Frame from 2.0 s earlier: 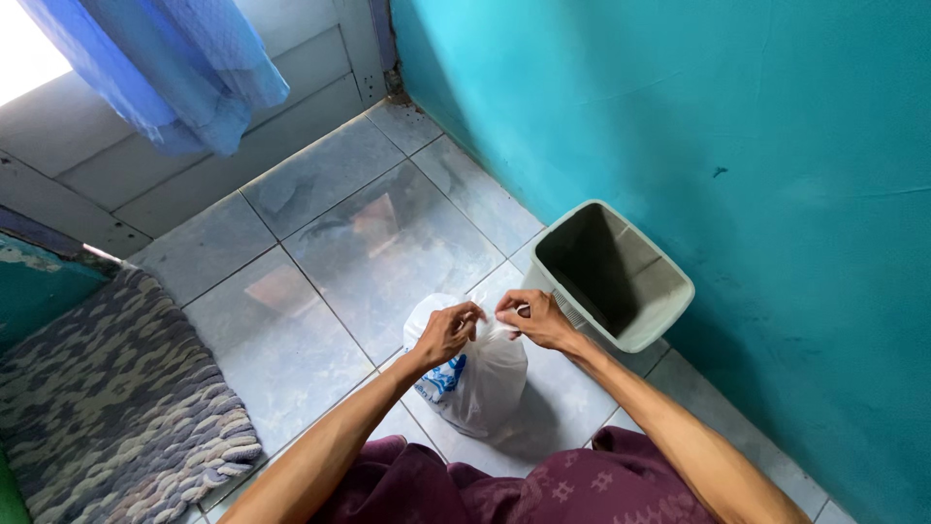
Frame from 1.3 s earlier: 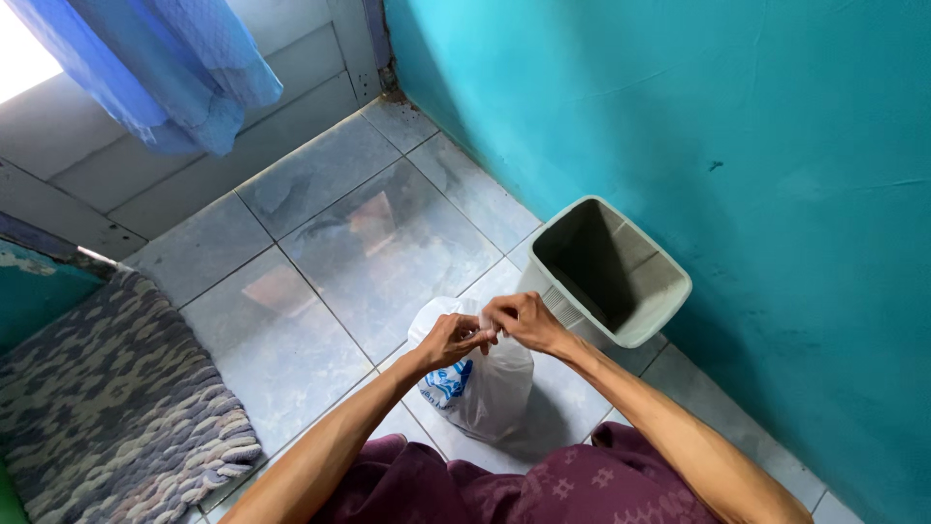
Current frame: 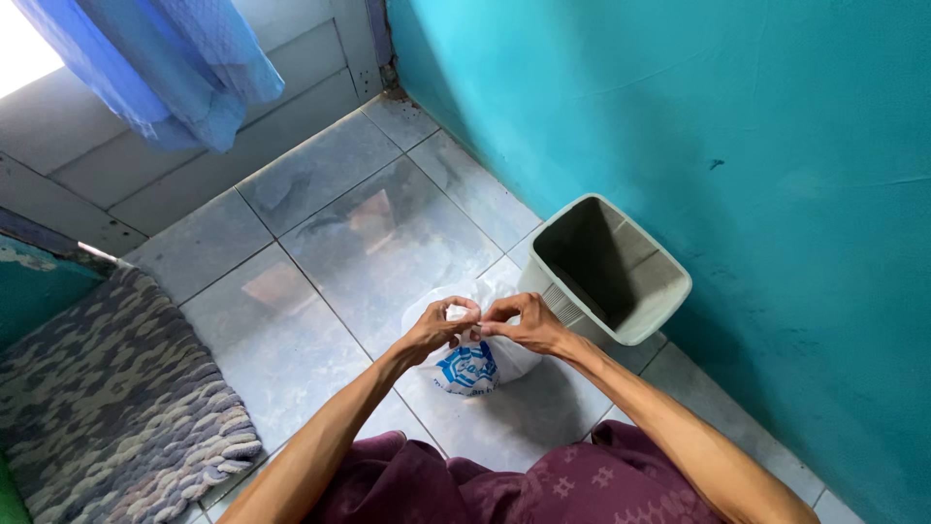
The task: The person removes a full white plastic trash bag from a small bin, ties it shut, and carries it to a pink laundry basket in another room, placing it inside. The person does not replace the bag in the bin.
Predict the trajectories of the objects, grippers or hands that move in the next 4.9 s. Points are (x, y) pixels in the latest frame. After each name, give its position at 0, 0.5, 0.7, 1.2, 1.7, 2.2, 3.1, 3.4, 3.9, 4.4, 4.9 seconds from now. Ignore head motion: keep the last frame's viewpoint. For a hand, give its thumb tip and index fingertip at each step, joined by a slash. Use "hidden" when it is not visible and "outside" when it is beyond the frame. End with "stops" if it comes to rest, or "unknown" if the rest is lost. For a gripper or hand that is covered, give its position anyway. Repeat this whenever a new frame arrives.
left hand: (477, 312)/(474, 314) (480, 334)/(477, 318) (477, 331)/(476, 313) (473, 325)/(479, 307) (470, 314)/(466, 295) (472, 314)/(465, 307) (470, 333)/(469, 318) (463, 327)/(472, 319) (461, 327)/(460, 304) (486, 334)/(477, 314) (458, 319)/(458, 306)
right hand: (485, 329)/(485, 322) (481, 337)/(473, 306) (482, 346)/(473, 305) (486, 324)/(479, 298) (486, 309)/(488, 307) (486, 314)/(494, 314) (489, 333)/(489, 326) (502, 327)/(487, 323) (506, 323)/(497, 313) (495, 319)/(491, 315) (502, 328)/(495, 315)

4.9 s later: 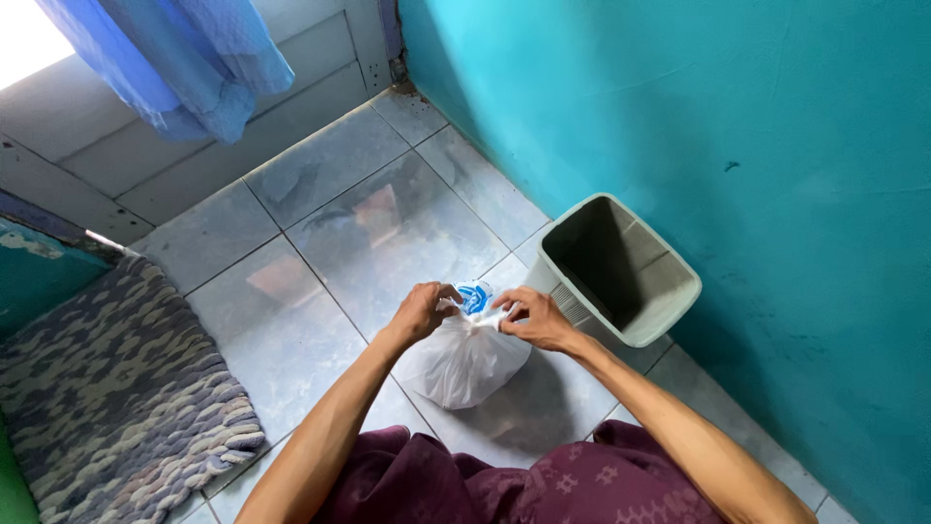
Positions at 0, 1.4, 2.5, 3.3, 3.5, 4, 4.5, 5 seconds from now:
white plastic trash bag with blue logo: (465, 351) (469, 349) (483, 365) (488, 342) (489, 330) (475, 329) (479, 346) (469, 330)
left hand: (458, 314)/(459, 301) (482, 311)/(483, 307) (482, 309)/(480, 312) (479, 300)/(482, 293) (477, 295)/(480, 289) (475, 287)/(474, 270) (478, 290)/(464, 283) (486, 287)/(473, 280)
right hand: (503, 323)/(496, 310) (486, 310)/(488, 304) (495, 301)/(494, 306) (490, 301)/(489, 297) (490, 299)/(487, 293) (488, 289)/(493, 269) (488, 304)/(485, 285) (497, 281)/(497, 274)

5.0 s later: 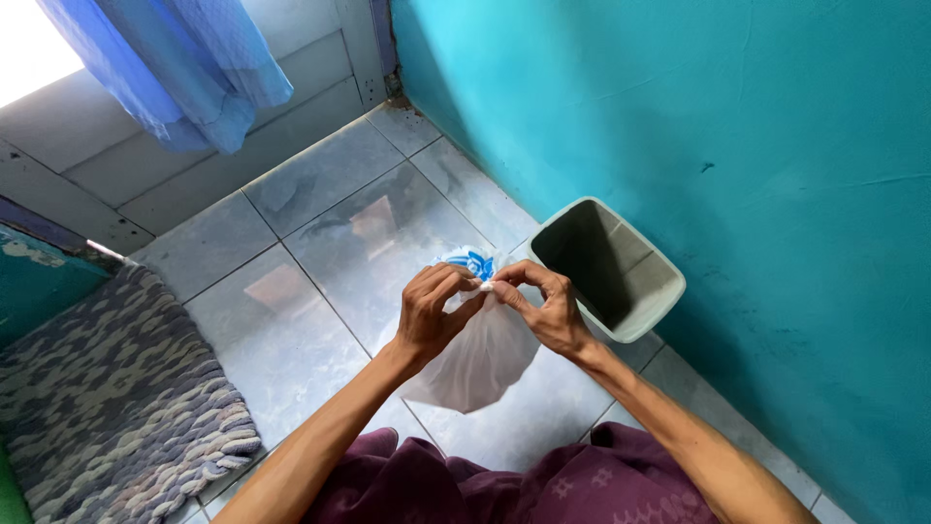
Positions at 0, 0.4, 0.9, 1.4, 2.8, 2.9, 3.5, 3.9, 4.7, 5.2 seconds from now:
white plastic trash bag with blue logo: (468, 338) (484, 342) (487, 321) (493, 339) (492, 346) (493, 340) (491, 347) (462, 316) (477, 345) (475, 343)
left hand: (484, 295)/(470, 289) (489, 299)/(482, 284) (488, 295)/(486, 284) (493, 301)/(499, 276) (493, 293)/(492, 255) (484, 284)/(477, 241) (486, 301)/(485, 279) (468, 295)/(467, 270) (485, 302)/(484, 275) (483, 305)/(480, 288)
right hand: (494, 288)/(494, 282) (502, 283)/(507, 287) (499, 292)/(498, 279) (508, 282)/(507, 274) (507, 295)/(510, 247) (498, 319)/(507, 255) (503, 298)/(510, 287) (492, 309)/(501, 256) (509, 296)/(508, 279) (495, 302)/(497, 284)

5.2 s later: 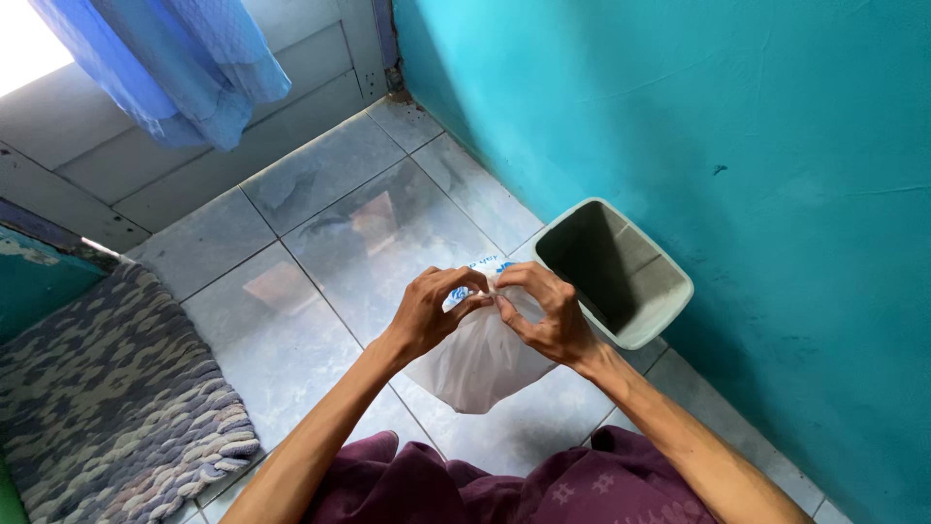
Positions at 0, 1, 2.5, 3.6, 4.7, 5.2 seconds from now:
white plastic trash bag with blue logo: (479, 342) (479, 339) (480, 296) (597, 405) (522, 381) outside
left hand: (487, 304)/(484, 287) (495, 312)/(492, 289) (468, 262)/(445, 243) (574, 356)/(547, 334) (403, 357)/(389, 307) outside
right hand: (499, 301)/(501, 283) (501, 289)/(504, 285) (498, 276)/(527, 267) (644, 388)/(689, 346) (472, 235)/(454, 199) unknown

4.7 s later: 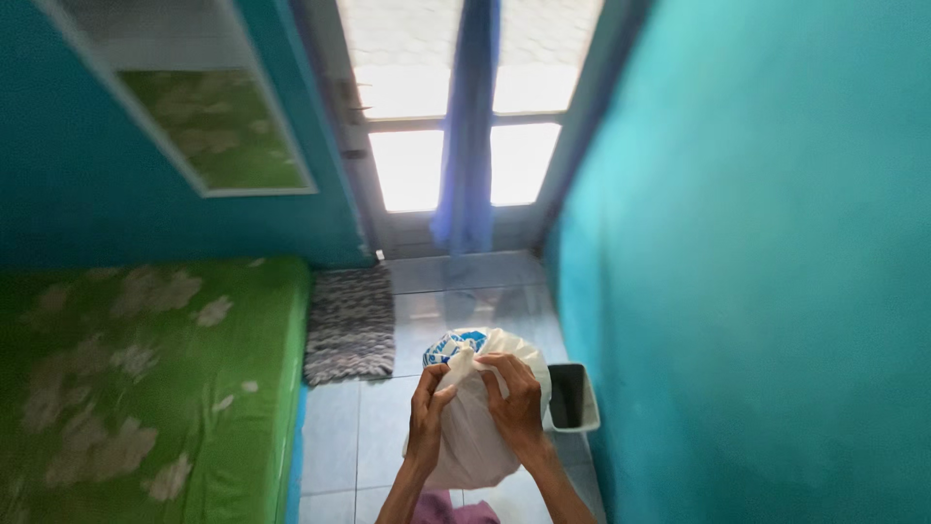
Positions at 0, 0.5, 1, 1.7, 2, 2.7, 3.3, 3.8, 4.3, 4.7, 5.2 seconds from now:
white plastic trash bag with blue logo: (476, 408) (369, 475) outside outside outside outside outside outside outside outside outside
left hand: (451, 386)/(454, 371) (344, 469)/(338, 458) outside outside outside outside outside outside outside outside outside
right hand: (482, 365)/(481, 355) (368, 464)/(339, 445) outside outside outside outside outside outside outside outside outside

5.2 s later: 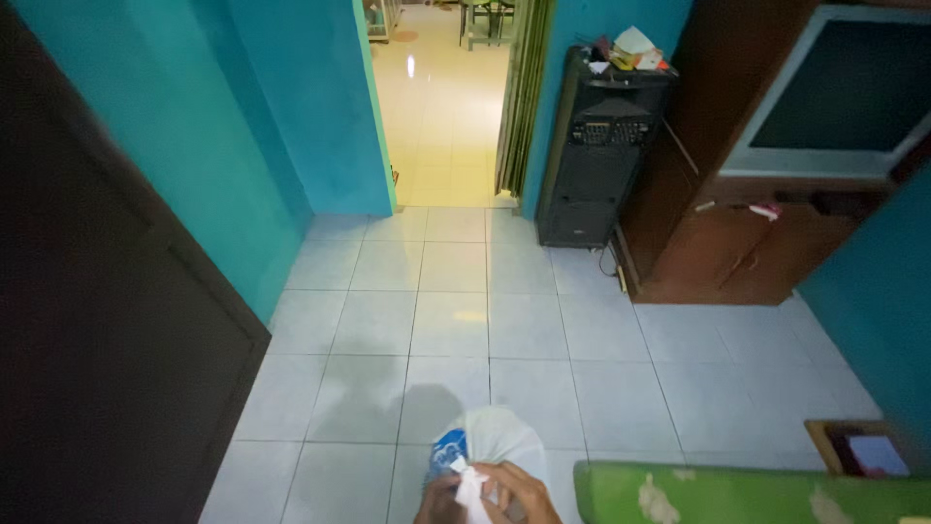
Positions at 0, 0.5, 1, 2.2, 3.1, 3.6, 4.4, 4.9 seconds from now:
white plastic trash bag with blue logo: (484, 463) (448, 360) (472, 287) (470, 152) (446, 115) (406, 89) (370, 62) (348, 49)
left hand: (473, 480)/(465, 462) (446, 352)/(439, 347) (455, 283)/(451, 280) (463, 137)/(460, 138) (405, 119)/(418, 135) (376, 104)/(391, 114) (348, 80)/(356, 86) (330, 64)/(333, 71)
right hand: (486, 500)/(477, 466) (463, 352)/(461, 340) (502, 288)/(502, 283) (485, 138)/(485, 137) (465, 78)/(460, 84) (418, 62)/(416, 55) (375, 34)/(376, 35) (356, 30)/(358, 28)

